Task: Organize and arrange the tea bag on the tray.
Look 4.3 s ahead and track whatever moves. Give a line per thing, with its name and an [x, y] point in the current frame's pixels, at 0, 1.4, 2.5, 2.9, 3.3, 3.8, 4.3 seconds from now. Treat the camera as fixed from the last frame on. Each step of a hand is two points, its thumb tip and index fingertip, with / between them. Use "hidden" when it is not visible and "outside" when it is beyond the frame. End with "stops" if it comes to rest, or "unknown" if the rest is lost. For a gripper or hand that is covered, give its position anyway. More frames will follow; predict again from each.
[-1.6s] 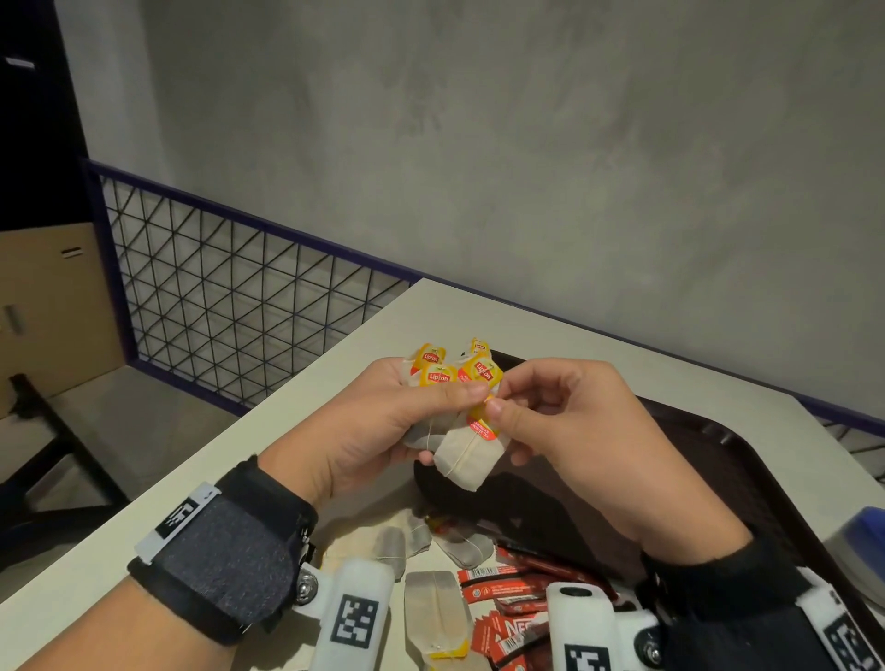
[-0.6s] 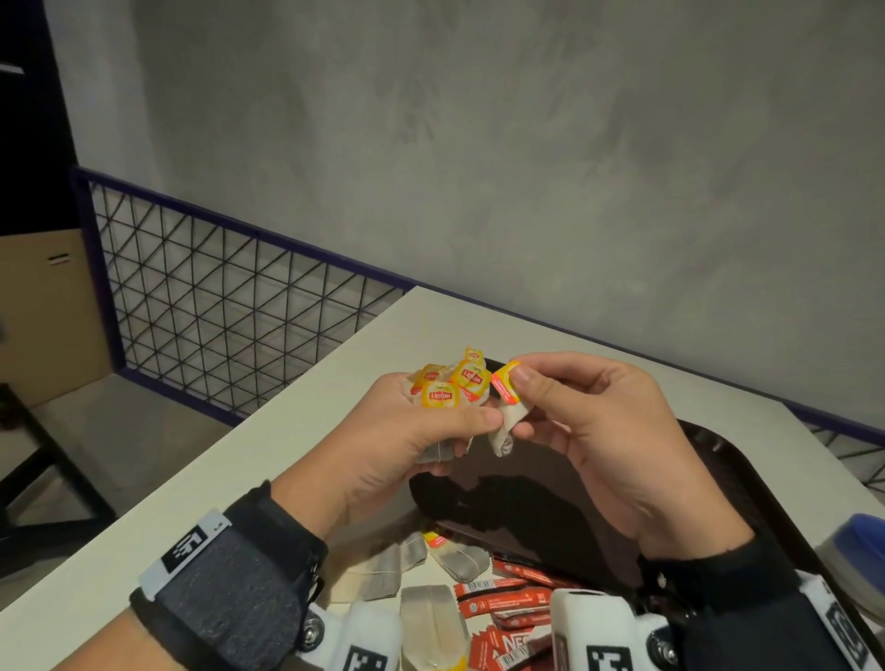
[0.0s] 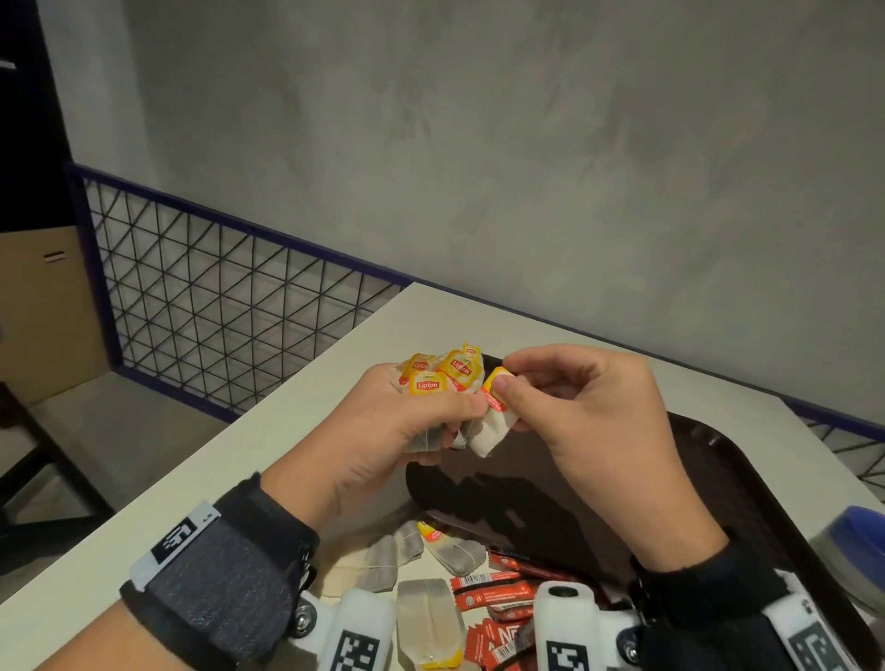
tea bag with yellow tag: [491, 414] [448, 431] [448, 431] hidden hidden hidden hidden
tea bag with yellow tag: hidden hidden [427, 370] [427, 474] [441, 447] stops
bunch of yellow-tagged tea bags: [430, 393] [414, 378] [383, 361] [361, 350] [367, 351] [367, 352] [399, 370]
left hand: [487, 404]/[469, 406] [433, 381]/[445, 381] [404, 344]/[410, 350] [379, 336]/[384, 340] [381, 337]/[389, 340] [380, 337]/[387, 340] [402, 354]/[425, 357]
right hand: [502, 377]/[504, 365] [457, 335]/[457, 335] [444, 356]/[448, 352] [444, 453]/[447, 448] [457, 427]/[463, 418] [464, 424]/[462, 420] [471, 338]/[468, 354]

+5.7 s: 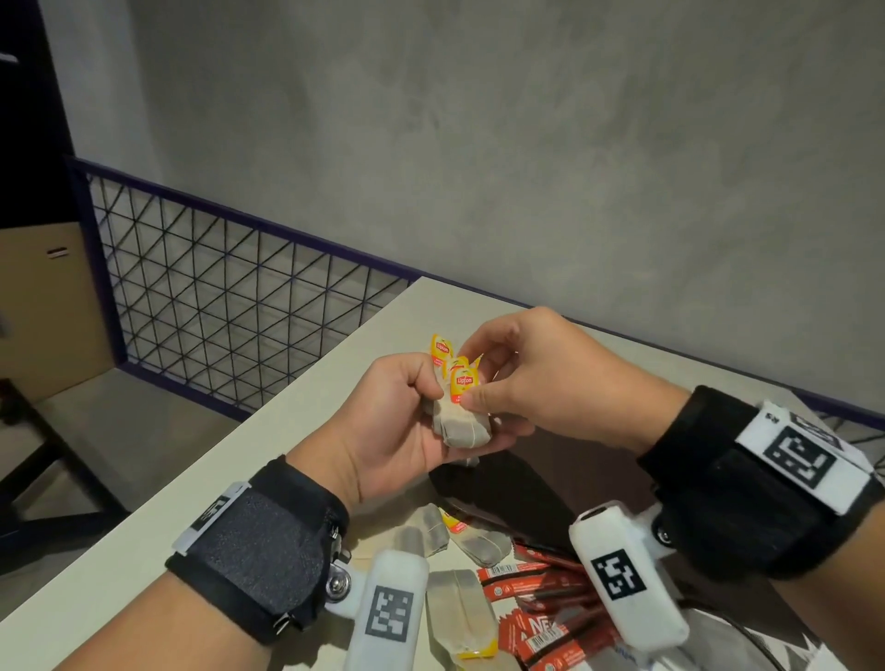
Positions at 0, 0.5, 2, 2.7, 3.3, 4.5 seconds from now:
bunch of yellow-tagged tea bags: [459, 401] [453, 398] [517, 357] [510, 362] stops
stack of yellow-tagged tea bags: [462, 614] [462, 614] [462, 614] [462, 614] [462, 614] [529, 428]
left hand: [447, 403]/[505, 369] [437, 362]/[472, 358] [381, 308]/[414, 341] [400, 326]/[421, 348] [404, 335]/[417, 358] [531, 420]/[557, 446]
right hand: [454, 399]/[456, 366] [474, 409]/[486, 394] [522, 357]/[521, 348] [511, 367]/[524, 334] [490, 655]/[475, 578] [537, 437]/[545, 448]

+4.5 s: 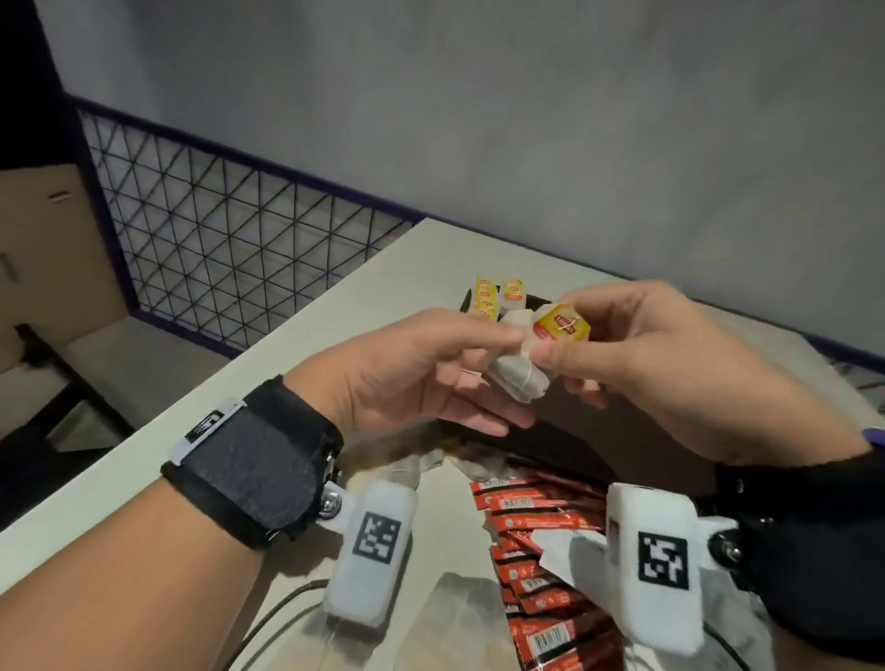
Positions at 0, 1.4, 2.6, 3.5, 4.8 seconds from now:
stack of yellow-tagged tea bags: [526, 354] [495, 339] [433, 299] [430, 289] [506, 326]
tea bag with yellow tag: hidden [560, 337] [556, 288] [511, 314] hidden
left hand: [524, 336]/[550, 363] [523, 358]/[535, 343] [439, 285]/[466, 295] [430, 277]/[459, 281] [502, 316]/[531, 335]
right hand: [530, 352]/[537, 362] [575, 327]/[569, 306] [559, 286]/[571, 280] [513, 331]/[516, 323] [531, 312]/[525, 299]

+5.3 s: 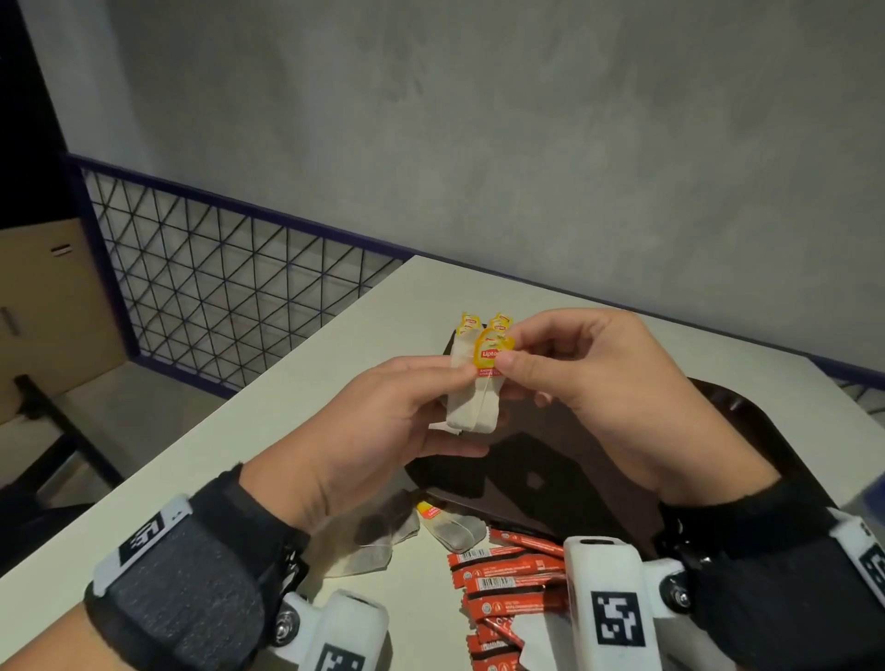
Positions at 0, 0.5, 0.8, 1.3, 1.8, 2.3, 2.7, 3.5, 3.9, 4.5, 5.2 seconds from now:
stack of yellow-tagged tea bags: [477, 382] [482, 384] [503, 363] [498, 377] [488, 375] [487, 382] [476, 382] stops
tea bag with yellow tag: [397, 523] [397, 523] [397, 523] [397, 523] [397, 523] [397, 523] [397, 523] hidden hidden [394, 545] [443, 375]
tea bag with yellow tag: [452, 527] [452, 527] [452, 527] [452, 527] [452, 527] [452, 527] [452, 527] [410, 530] hidden hidden [394, 560]
left hand: [473, 368]/[508, 377] [464, 361]/[482, 354] [398, 341]/[416, 326] [397, 336]/[409, 322] [400, 338]/[413, 322] [391, 334]/[403, 319] [415, 402]/[423, 410] [367, 337]/[388, 321] [363, 323]/[382, 309] [356, 313]/[374, 302] [439, 349]/[465, 349]
right hand: [502, 358]/[495, 354] [486, 360]/[485, 366] [509, 356]/[520, 348] [506, 373]/[510, 373] [497, 384]/[501, 375] [502, 382]/[509, 372] [484, 416]/[474, 419] [410, 534]/[420, 531] [419, 528]/[390, 534] [403, 544]/[404, 562] [446, 426]/[433, 421]

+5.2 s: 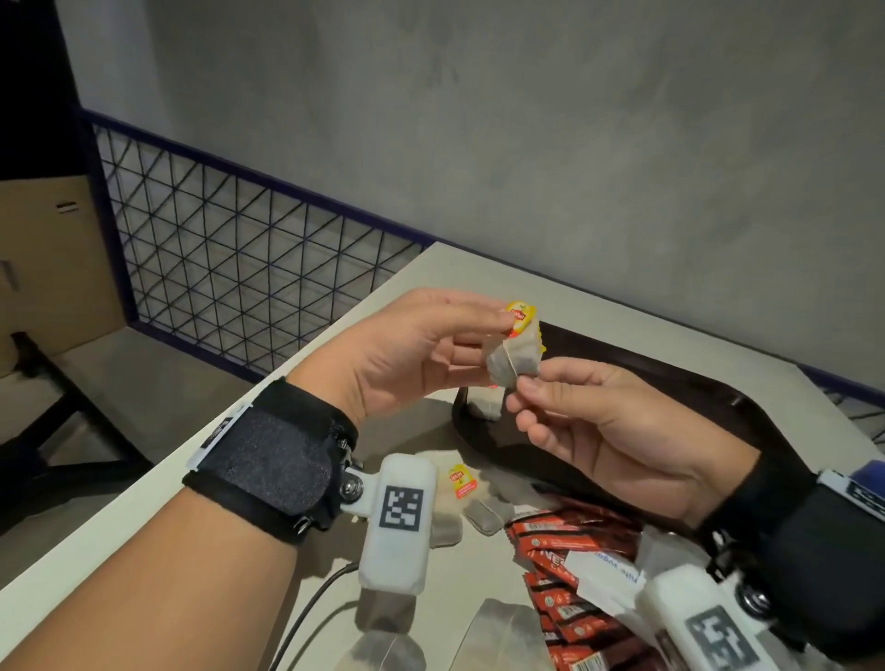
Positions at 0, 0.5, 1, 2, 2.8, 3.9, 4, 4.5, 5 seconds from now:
tea bag with yellow tag: [513, 347] [464, 294] [463, 293] [524, 351] [526, 362] [542, 389] [542, 384] [542, 373] [552, 360]
tea bag with yellow tag: [477, 501] [471, 495] [484, 502] [568, 367] [553, 369] [551, 393] [551, 388] [549, 379] [553, 372]
left hand: [516, 323]/[531, 326] [464, 281]/[464, 279] [465, 282]/[465, 274] [541, 337]/[517, 313] [525, 348]/[535, 324] [545, 359]/[548, 319] [541, 354]/[546, 318] [543, 343]/[542, 305] [531, 336]/[526, 309]
right hand: [524, 390]/[513, 384] [471, 470]/[478, 473] [473, 472]/[469, 471] [578, 355]/[572, 320] [566, 358]/[563, 327] [578, 338]/[565, 335] [588, 324]/[569, 327] [568, 340]/[563, 337] [561, 346]/[560, 344]

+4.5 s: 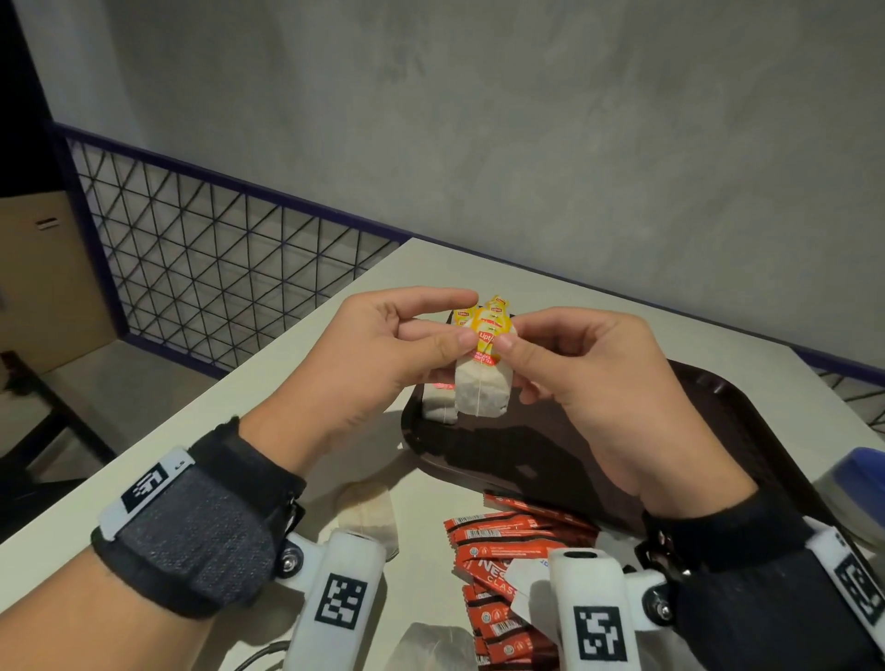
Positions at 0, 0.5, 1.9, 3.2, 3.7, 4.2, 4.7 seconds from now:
tea bag with yellow tag: [480, 372] [492, 358] [484, 375] [486, 364] stops
left hand: [475, 341]/[479, 299] [468, 333]/[466, 304] [422, 306]/[418, 290] [397, 323]/[418, 300] [395, 330]/[418, 302] [394, 330]/[418, 304] [390, 319]/[411, 296]
right hand: [502, 336]/[497, 333] [500, 342]/[501, 341] [486, 397]/[495, 372] [518, 362]/[507, 358] [519, 335]/[507, 334] [516, 314]/[513, 318] [438, 419]/[419, 408]

